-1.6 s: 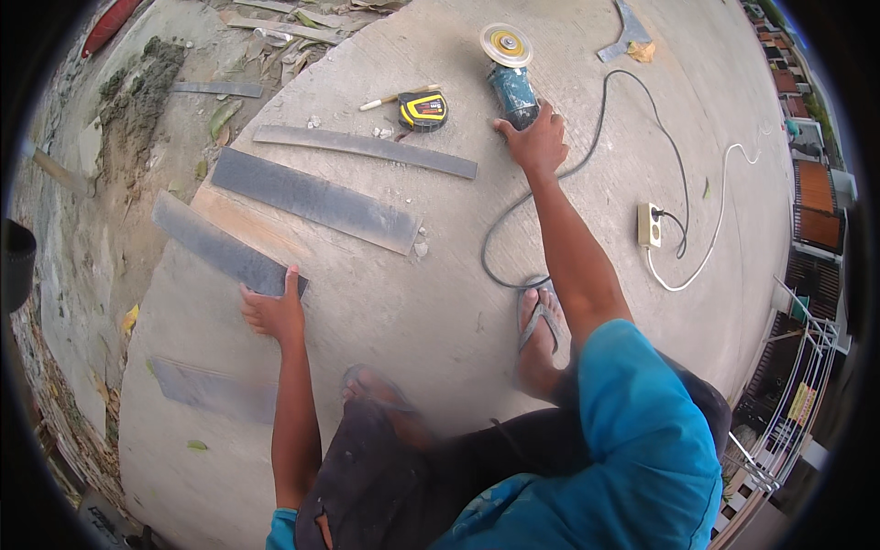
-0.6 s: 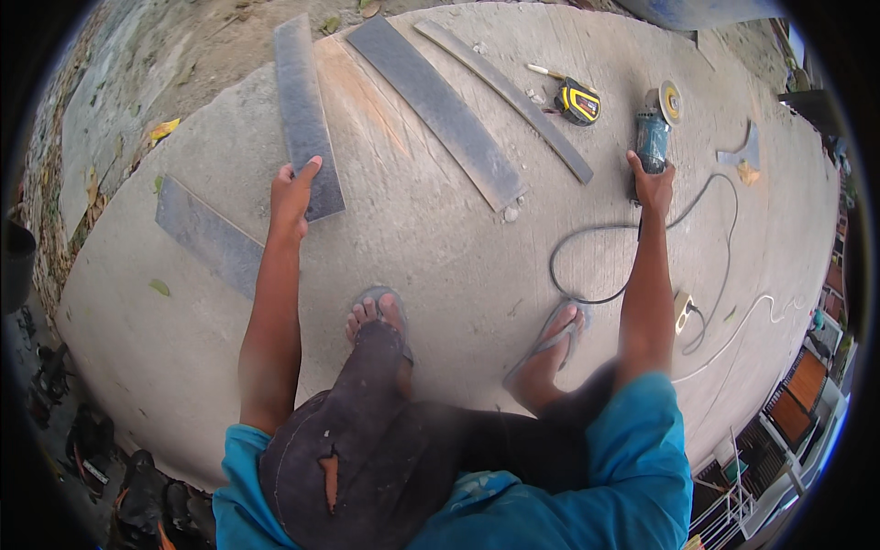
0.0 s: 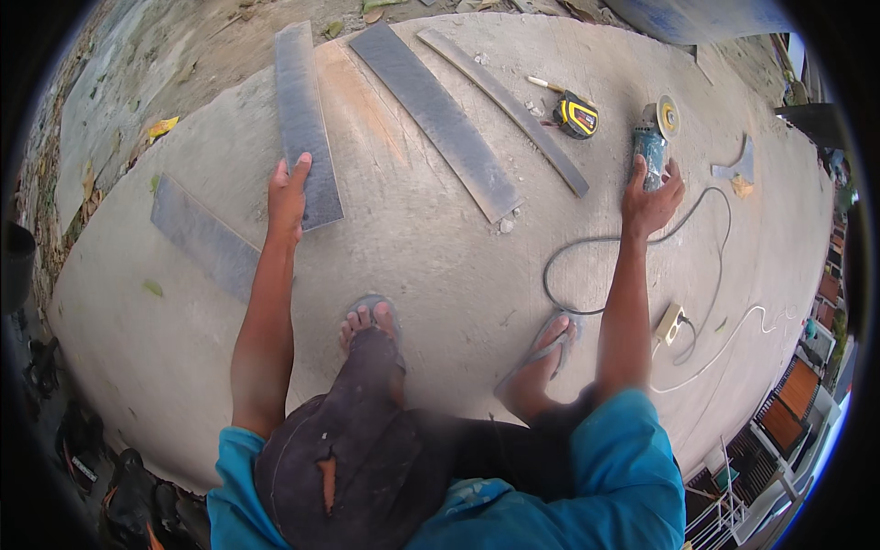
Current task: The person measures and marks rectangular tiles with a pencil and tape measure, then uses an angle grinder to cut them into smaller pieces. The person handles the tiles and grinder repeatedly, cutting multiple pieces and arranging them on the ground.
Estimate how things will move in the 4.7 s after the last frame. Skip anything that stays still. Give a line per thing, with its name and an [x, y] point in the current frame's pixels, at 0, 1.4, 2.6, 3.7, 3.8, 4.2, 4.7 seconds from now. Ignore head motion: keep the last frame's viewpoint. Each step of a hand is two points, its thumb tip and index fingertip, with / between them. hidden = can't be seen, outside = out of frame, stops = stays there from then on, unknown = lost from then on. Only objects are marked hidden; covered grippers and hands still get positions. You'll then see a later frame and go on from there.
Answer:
gray rectangular tile plank: [305, 124] [321, 165] [320, 164] [317, 158] stops
gray rectangular tile plank: [440, 120] [445, 294] [435, 293] stops
teal angle grinder: [652, 148] [639, 162] stops
left hand: [309, 154]/[305, 156] [349, 205]/[348, 200] [349, 204]/[348, 201] [350, 203]/[350, 202] [351, 205]/[350, 202] [351, 204]/[337, 203] [350, 204]/[334, 203]
right hand: [626, 158]/[663, 160] [464, 352]/[495, 312] [453, 350]/[482, 308] stops

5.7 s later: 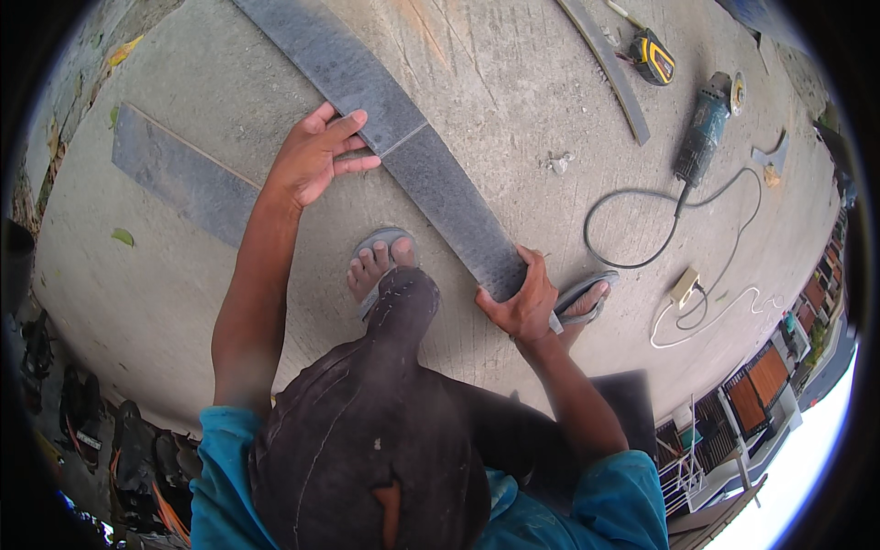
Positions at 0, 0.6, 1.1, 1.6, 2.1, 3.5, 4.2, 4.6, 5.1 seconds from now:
gray rectangular tile plank: [327, 58] [330, 58] [335, 49] [369, 43] [371, 41] [368, 41] [366, 44] [363, 79] [409, 120]
gray rectangular tile plank: [466, 223] [466, 222] [690, 201] [604, 211] [569, 213] [570, 214] [564, 211] [598, 110] [369, 93]
left hand: [370, 113]/[340, 111] [369, 113]/[337, 112] [384, 106]/[372, 99] [438, 110]/[414, 97] [436, 108]/[420, 91] [438, 109]/[406, 98] [444, 111]/[413, 102] [436, 166]/[428, 144] [400, 163]/[435, 163]
right hand: [481, 289]/[520, 244] [482, 290]/[520, 244] [631, 227]/[670, 210] [611, 215]/[616, 208] [576, 222]/[579, 214] [573, 222]/[573, 213] [573, 221]/[577, 215] [576, 175]/[600, 136] [377, 141]/[410, 71]

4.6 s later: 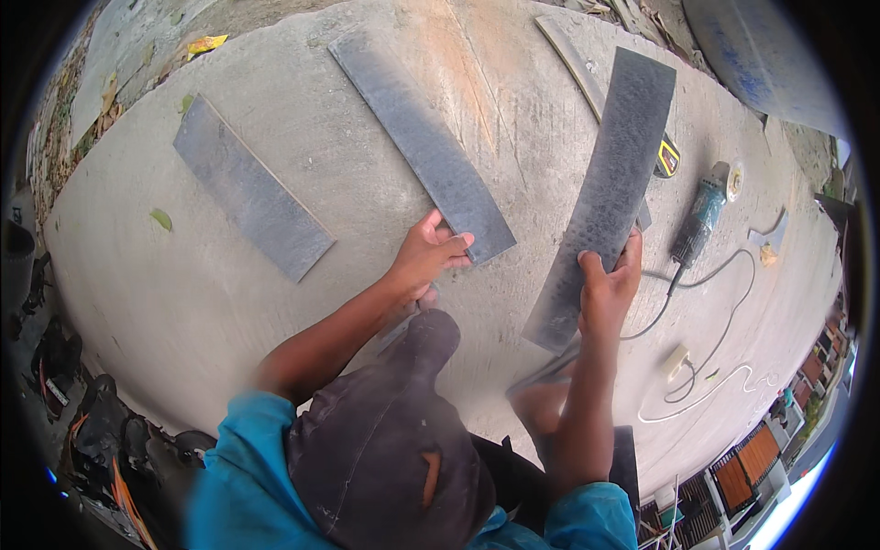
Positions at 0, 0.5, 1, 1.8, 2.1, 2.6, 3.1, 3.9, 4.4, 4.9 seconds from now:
gray rectangular tile plank: [421, 144] [451, 188] hidden hidden hidden hidden hidden hidden hidden hidden
gray rectangular tile plank: [608, 199] [427, 159] [425, 160] [444, 195] [447, 195] [504, 277] [423, 201] [381, 220] stops
wide gray tile with angled end: [250, 190] [250, 190] [250, 190] [251, 185] [260, 167] [502, 62] [790, 233] [755, 154] [753, 142] [753, 142]
left hand: [469, 232]/[463, 212] [439, 224]/[465, 229] [438, 246]/[453, 235] [272, 165]/[217, 192] [291, 159]/[231, 166] [493, 111]/[396, 41] [420, 192]/[376, 175] [414, 191]/[359, 203] [408, 195]/[353, 206] [400, 195]/[345, 206]
right hand: [583, 253]/[606, 222] [425, 201]/[463, 147] [413, 210]/[454, 155] [441, 242]/[478, 192] [443, 240]/[484, 188] [508, 196]/[519, 136] [769, 246]/[768, 237] [741, 151]/[740, 155] [745, 168]/[752, 180] [744, 222]/[742, 238]

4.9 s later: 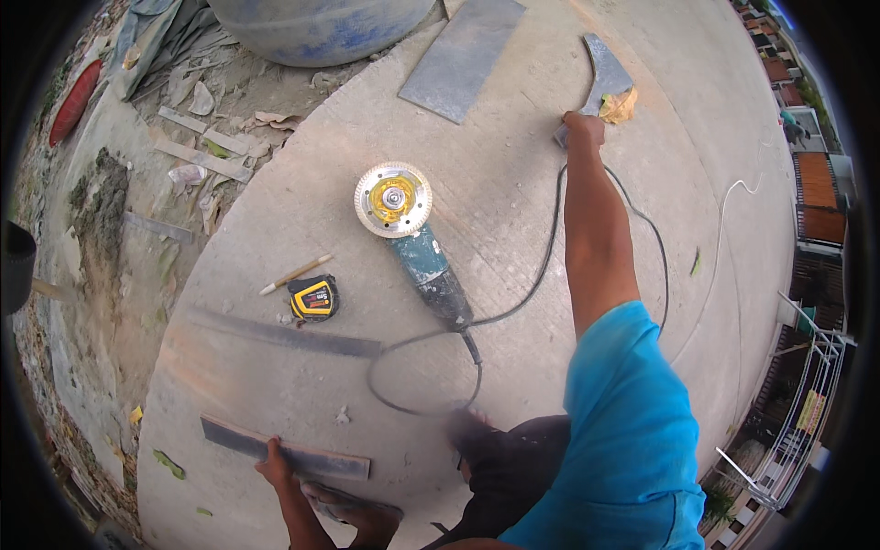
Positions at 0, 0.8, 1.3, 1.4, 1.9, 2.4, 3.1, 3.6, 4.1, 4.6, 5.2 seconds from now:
gray rectangular tile plank: hidden hidden [288, 440] [290, 439] [295, 469] [284, 456] [294, 469] [303, 429] [316, 421] [331, 412] [317, 402]
gray rectangular tile plank: [285, 452] [285, 451] [289, 448] [291, 447] [291, 467] [282, 460] [294, 470] [297, 432] [333, 420] [328, 417] [313, 416]
curved gray tile offcut: [601, 82] [532, 43] [475, 32] [467, 36] [459, 60] stops
narrow gray tile strip: [285, 334] [285, 334] [285, 334] [285, 334] [268, 334] [501, 88] [423, 93] stops
yellow and black tape measure: [314, 298] [314, 298] [314, 298] [314, 298] [314, 298] [314, 298] [314, 298] [324, 300] [309, 425] [288, 421] [282, 408]
white-capped marking pencil: [297, 274] [297, 274] [297, 274] [297, 274] [297, 274] [297, 274] [297, 274] [295, 267] [254, 392] [285, 438] [281, 419]
teal angle grinder: [418, 250] [418, 250] [418, 250] [418, 250] [418, 250] [418, 250] [418, 250] [418, 250] [418, 250] [418, 250] [410, 230]
left hand: [273, 437]/[265, 455] [273, 436]/[264, 454] [279, 435]/[274, 455] [280, 434]/[275, 454] [261, 452]/[269, 442] [264, 460]/[265, 436] [275, 470]/[284, 451] [285, 439]/[264, 417] [289, 422]/[305, 396] [290, 427]/[300, 397] [258, 423]/[270, 392]
right hand: [562, 112]/[582, 123] [484, 66]/[500, 70] [436, 68]/[465, 77] [416, 77]/[449, 71] [350, 359]/[332, 333] [482, 180]/[506, 158] [352, 130]/[355, 87] [347, 310]/[307, 282] [328, 429]/[268, 400] [317, 445]/[298, 442] [391, 269]/[438, 227]

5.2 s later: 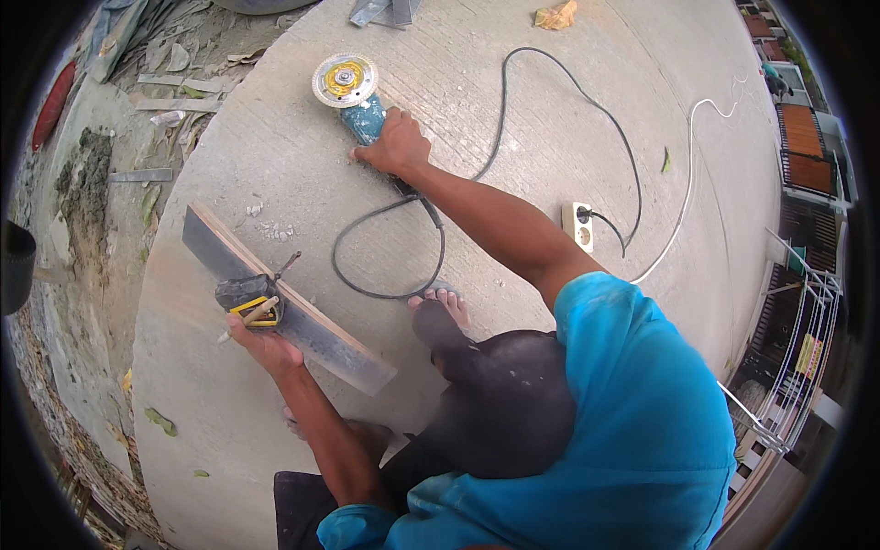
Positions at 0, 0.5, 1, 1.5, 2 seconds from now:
gray rectangular tile plank: [285, 294] [267, 283] stops
gray rectangular tile plank: [280, 305] [260, 294] stops
yellow and black tape measure: [250, 301] [226, 284] [225, 273] stops
white-capped marking pencil: [250, 316] [230, 302] stops
teal angle grinder: [367, 124] [524, 64] [585, 111] [620, 264] [577, 297]
left hand: [225, 317]/[240, 291] [210, 296]/[227, 273] [208, 287]/[230, 264] [200, 285]/[220, 262] [202, 287]/[221, 262]
right hand: [351, 159]/[394, 123] [495, 75]/[530, 70] [568, 129]/[585, 113] [603, 283]/[611, 259] [568, 323]/[577, 290]

